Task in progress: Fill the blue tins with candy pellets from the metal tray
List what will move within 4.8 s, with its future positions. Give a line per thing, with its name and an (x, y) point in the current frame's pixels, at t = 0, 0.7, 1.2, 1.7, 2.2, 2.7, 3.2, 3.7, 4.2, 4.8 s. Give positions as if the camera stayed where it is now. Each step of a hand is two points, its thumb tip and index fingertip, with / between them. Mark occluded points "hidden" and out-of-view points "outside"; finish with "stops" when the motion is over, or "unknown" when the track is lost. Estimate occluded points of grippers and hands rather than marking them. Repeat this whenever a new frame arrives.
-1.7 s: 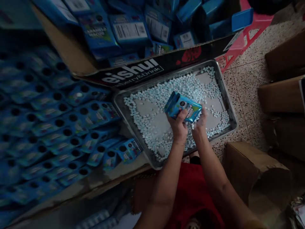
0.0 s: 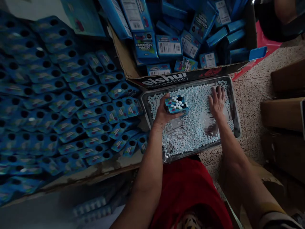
pair of blue tins: (177, 105) (187, 118) (183, 118) (183, 123) (174, 121) (174, 123) (176, 129) (182, 123) (171, 127) (175, 125)
left hand: (183, 115)/(172, 98) (190, 126)/(186, 112) (188, 127)/(179, 113) (184, 129)/(178, 114) (180, 127)/(169, 116) (178, 128)/(170, 116) (173, 134)/(172, 122) (190, 133)/(178, 115) (178, 134)/(167, 120) (180, 134)/(172, 121)
right hand: (209, 96)/(211, 90) (216, 102)/(214, 105) (218, 109)/(210, 110) (205, 111)/(192, 116) (190, 132)/(190, 118) unknown

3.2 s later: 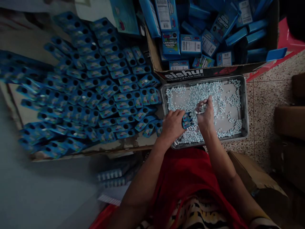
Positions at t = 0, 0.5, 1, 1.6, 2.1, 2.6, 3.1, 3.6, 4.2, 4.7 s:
pair of blue tins: (187, 120) (193, 115) (183, 117) (186, 116) (188, 114) (181, 118) (184, 120) (186, 119) (182, 119) (186, 114)
left hand: (183, 125)/(184, 114) (199, 125)/(190, 108) (188, 125)/(180, 111) (189, 125)/(184, 113) (188, 120)/(184, 108) (187, 129)/(176, 112) (186, 129)/(179, 115) (189, 127)/(181, 114) (184, 128)/(175, 116) (188, 123)/(179, 111)
right hand: (209, 94)/(204, 104) (216, 115)/(221, 110) (191, 103)/(193, 100) (200, 100)/(197, 113) (211, 114)/(208, 113) (198, 112)/(200, 110) (205, 99)/(204, 108) (210, 96)/(210, 107) (201, 114)/(205, 113) (185, 114)/(188, 112)

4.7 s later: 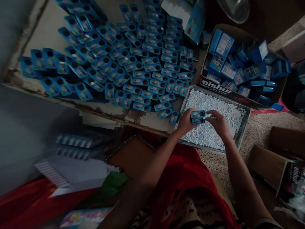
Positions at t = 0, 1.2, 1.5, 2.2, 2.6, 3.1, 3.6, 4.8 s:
pair of blue tins: (198, 118) (96, 103) stops
blue tin: (215, 41) (215, 41) (215, 41) (215, 47) (216, 79) (211, 100) (211, 108) (176, 134)
blue tin: (228, 71) (228, 71) (228, 71) (233, 77) (229, 98) (221, 114) (216, 117) (174, 141)
right hand: (205, 116)/(206, 116) (207, 121)/(205, 119) (232, 96)/(231, 96) (230, 80)/(240, 73) (227, 101)/(234, 87) (223, 117)/(223, 117) (218, 122)/(216, 120) (192, 104)/(188, 103)

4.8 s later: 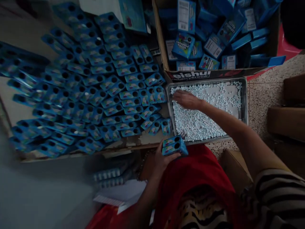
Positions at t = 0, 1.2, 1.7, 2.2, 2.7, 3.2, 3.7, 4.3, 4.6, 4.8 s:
blue tin: (173, 142) (184, 113) (203, 107) (216, 107) (200, 108) (200, 107) (197, 106) (205, 100) (212, 109) (203, 110)
blue tin: (175, 148) (188, 118) (205, 112) (218, 113) (201, 114) (200, 113) (198, 111) (203, 105) (209, 114) (203, 117)
left hand: (179, 154)/(170, 141) (188, 118)/(181, 110) (206, 112)/(202, 103) (219, 115)/(215, 106) (206, 118)/(198, 104) (206, 117)/(198, 104) (201, 113)/(196, 101) (203, 112)/(202, 95) (210, 121)/(211, 103) (205, 120)/(202, 106)
right hand: (177, 103)/(174, 103) (225, 113)/(226, 105) (217, 108)/(215, 100) unknown

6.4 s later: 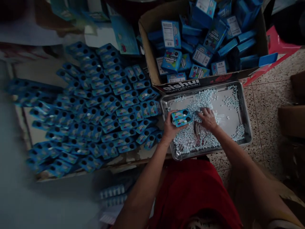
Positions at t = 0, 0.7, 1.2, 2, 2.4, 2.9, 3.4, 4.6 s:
blue tin: (181, 115) (189, 121) (183, 114) (176, 122) (182, 124) (182, 123) (179, 117) (181, 118)
blue tin: (183, 122) (191, 127) (184, 121) (177, 130) (183, 131) (184, 130) (183, 123) (183, 126)
left hand: (188, 125)/(178, 113) (195, 129)/(187, 117) (191, 124)/(180, 111) (182, 136)/(174, 119) (190, 136)/(180, 120) (190, 133)/(180, 119) (189, 125)/(177, 114) (191, 131)/(179, 115)
right hand: (195, 122)/(195, 115) (215, 104)/(206, 113) (209, 112)/(199, 112) (198, 112)/(201, 116) (201, 113)/(199, 116) (198, 108)/(197, 114) (190, 122)/(189, 122) (210, 109)/(209, 117)

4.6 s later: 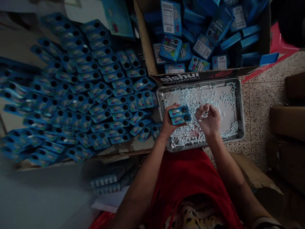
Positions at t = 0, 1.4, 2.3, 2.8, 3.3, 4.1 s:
blue tin: (179, 112) (159, 145) (127, 148) (113, 149) (113, 149) hidden
blue tin: (181, 120) (167, 151) (140, 148) (128, 147) (130, 149) hidden
left hand: (187, 126)/(176, 109) (175, 152)/(158, 139) unknown
right hand: (209, 104)/(207, 113) (213, 130)/(211, 127) (205, 135)/(201, 133) (207, 134)/(204, 132) (204, 124)/(200, 120) (196, 11)/outside

